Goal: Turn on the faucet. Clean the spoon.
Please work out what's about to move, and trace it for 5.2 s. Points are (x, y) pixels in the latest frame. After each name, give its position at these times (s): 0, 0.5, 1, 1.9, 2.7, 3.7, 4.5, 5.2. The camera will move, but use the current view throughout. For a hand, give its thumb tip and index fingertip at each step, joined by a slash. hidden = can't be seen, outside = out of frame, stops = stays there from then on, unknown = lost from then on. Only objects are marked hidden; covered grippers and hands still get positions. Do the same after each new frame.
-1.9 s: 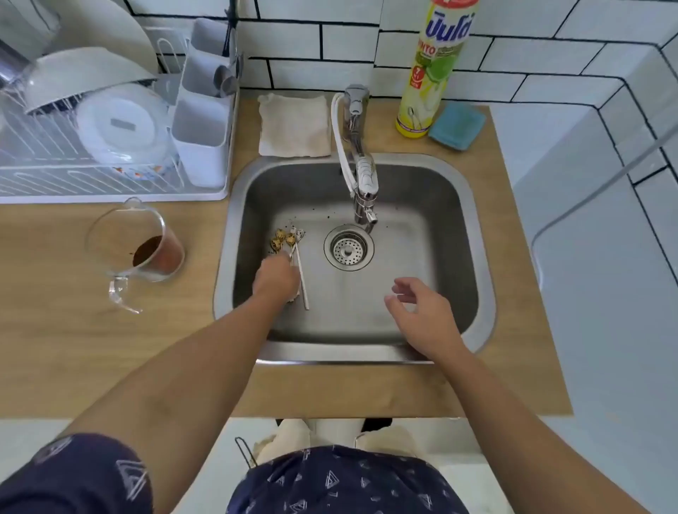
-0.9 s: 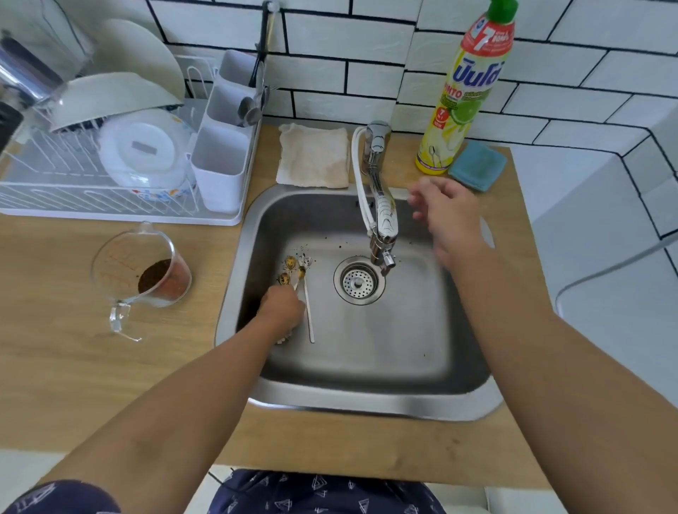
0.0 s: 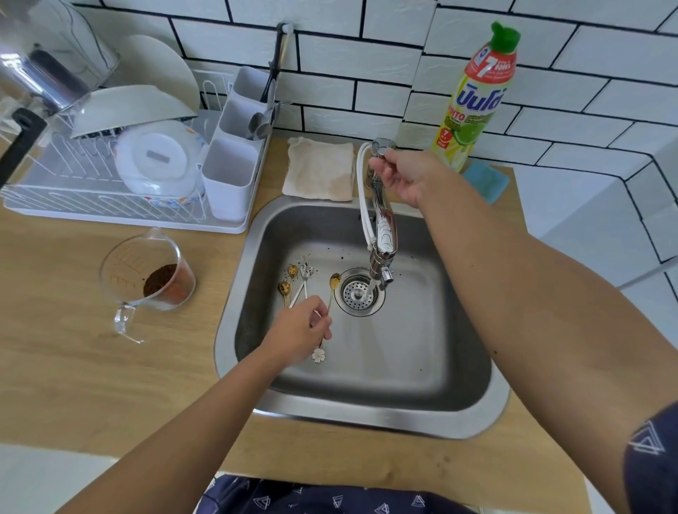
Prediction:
gold spoon with flower-tipped handle: (327, 312) (350, 326) (348, 325) (344, 316) (347, 319) stops
left hand: (329, 314)/(328, 318) (347, 326)/(350, 327) (345, 330)/(347, 332) (338, 319)/(340, 330) (340, 322)/(340, 333) (344, 317)/(349, 334) (344, 321)/(347, 335) (346, 323)/(350, 338)
right hand: (385, 155)/(379, 161) (425, 209)/(415, 214) (349, 310)/(357, 298) (357, 297)/(349, 296) (356, 292)/(349, 295) (357, 292)/(357, 288) (359, 292)/(354, 292) (358, 292)/(359, 298)

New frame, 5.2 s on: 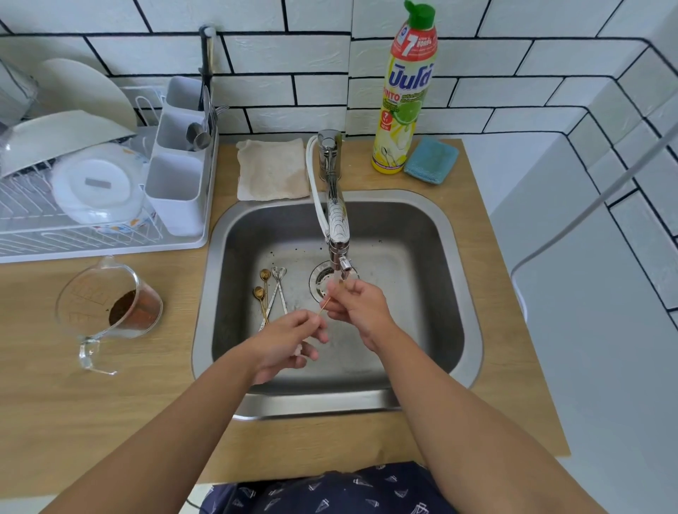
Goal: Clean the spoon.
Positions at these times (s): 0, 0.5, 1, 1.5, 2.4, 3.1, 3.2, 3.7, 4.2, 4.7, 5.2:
gold spoon with flower-tipped handle: (323, 311) (321, 313) (320, 315) (319, 316) (334, 298) (358, 286) (364, 286) (365, 282) (357, 279) stops
left hand: (319, 317)/(326, 331) (313, 323)/(319, 336) (312, 321)/(318, 335) (311, 322)/(317, 336) (319, 309)/(325, 313) (346, 286)/(345, 293) (340, 290)/(348, 290) (345, 290)/(349, 292) (343, 279)/(341, 290) (342, 282)/(343, 303) (336, 283)/(345, 297)
right hand: (327, 284)/(329, 290) (333, 288)/(324, 296) (333, 292)/(324, 289) (326, 295)/(324, 290) (347, 277)/(343, 281) (361, 282)/(360, 283) (366, 281)/(364, 281) (368, 278)/(366, 278) (358, 275)/(358, 274) (360, 268)/(358, 272) (355, 270)/(354, 276)

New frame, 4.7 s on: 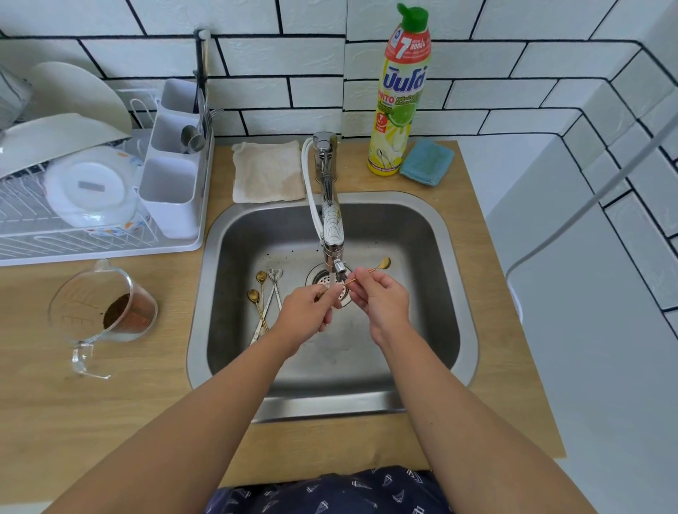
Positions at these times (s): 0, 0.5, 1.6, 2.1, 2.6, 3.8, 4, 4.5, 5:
gold spoon with flower-tipped handle: (352, 281) (349, 282) (356, 275) (353, 282) (344, 280) (334, 293) (334, 293) (335, 293) (331, 298)
left hand: (337, 284)/(338, 306) (331, 285)/(341, 299) (331, 288)/(338, 292) (341, 285)/(336, 312) (337, 276)/(335, 306) (317, 304)/(326, 318) (316, 303)/(325, 316) (318, 304)/(327, 317) (318, 311)/(314, 326)
right hand: (356, 270)/(354, 274) (351, 273)/(349, 278) (355, 270)/(358, 267) (351, 274)/(351, 279) (344, 275)/(343, 274) (330, 285)/(332, 285) (334, 280)/(336, 280) (338, 280)/(343, 276) (336, 280)/(335, 284)

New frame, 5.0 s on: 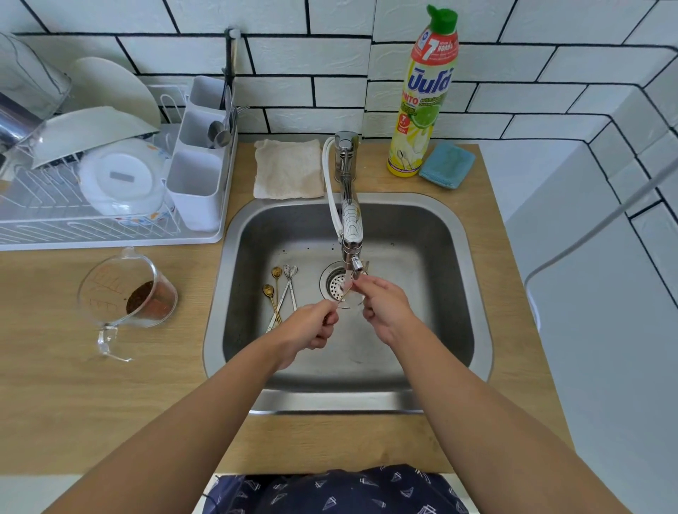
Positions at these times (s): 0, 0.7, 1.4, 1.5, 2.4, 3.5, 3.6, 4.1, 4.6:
right hand: (351, 279)/(350, 283) (341, 286)/(344, 283) (331, 291)/(333, 291) (338, 284)/(342, 281) (347, 280)/(349, 281) (328, 297)/(329, 298) (330, 295)/(332, 294) (343, 278)/(340, 281) (341, 281)/(342, 280)

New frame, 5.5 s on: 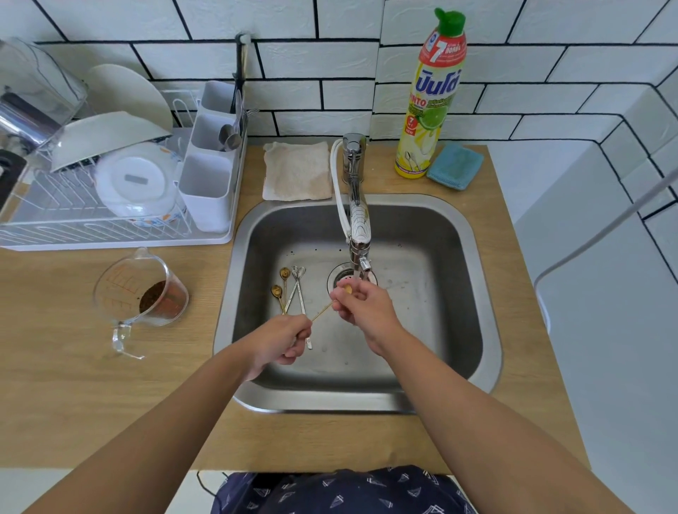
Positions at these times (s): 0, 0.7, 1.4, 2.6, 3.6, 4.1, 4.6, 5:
gold spoon with flower-tipped handle: (321, 313) (329, 309) (329, 316) (329, 308) (383, 279) (385, 278) (388, 278) (380, 279)
left hand: (307, 325)/(300, 338) (323, 315)/(318, 335) (322, 323)/(327, 338) (324, 314)/(324, 334) (365, 277)/(363, 286) (359, 279)/(366, 283) (357, 284)/(364, 280) (355, 278)/(357, 297)
right hand: (338, 290)/(336, 289) (354, 276)/(354, 282) (344, 284)/(346, 285) (344, 285)/(341, 281) (387, 274)/(378, 277) (390, 273)/(384, 274) (392, 271)/(387, 273) (383, 274)/(383, 280)

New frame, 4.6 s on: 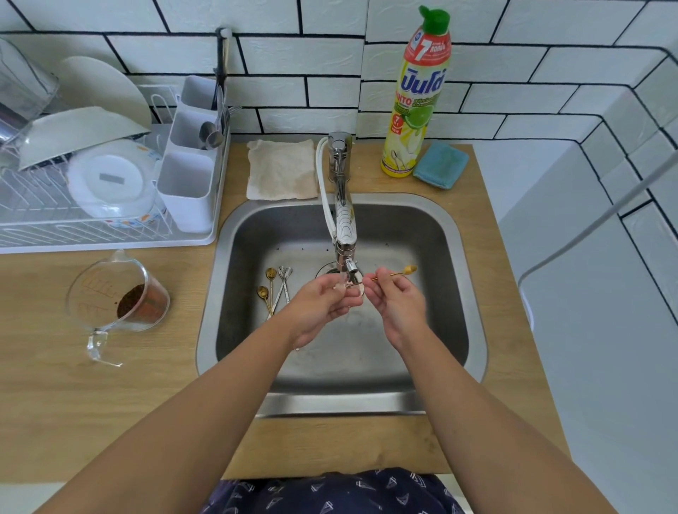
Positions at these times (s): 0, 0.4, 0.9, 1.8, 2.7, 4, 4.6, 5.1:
gold spoon with flower-tipped handle: (375, 278) (367, 280) (367, 276) (365, 276) (358, 281) (381, 306) (364, 302) (362, 294)
small silver spoon: (273, 305) (273, 305) (273, 305) (273, 305) (273, 305) (270, 320) (328, 320) (329, 317)
left hand: (344, 285)/(351, 280) (342, 278)/(344, 298) (347, 279)/(344, 296) (342, 276)/(346, 301) (329, 296)/(340, 310) (270, 321)/(264, 321) (333, 309)/(333, 320) (340, 308)/(334, 319)
right hand: (379, 271)/(374, 273) (370, 274)/(369, 280) (369, 275)/(367, 273) (365, 272)/(364, 277) (360, 269)/(355, 274) (371, 287)/(364, 290) (339, 288)/(343, 287) (336, 283)/(336, 286)

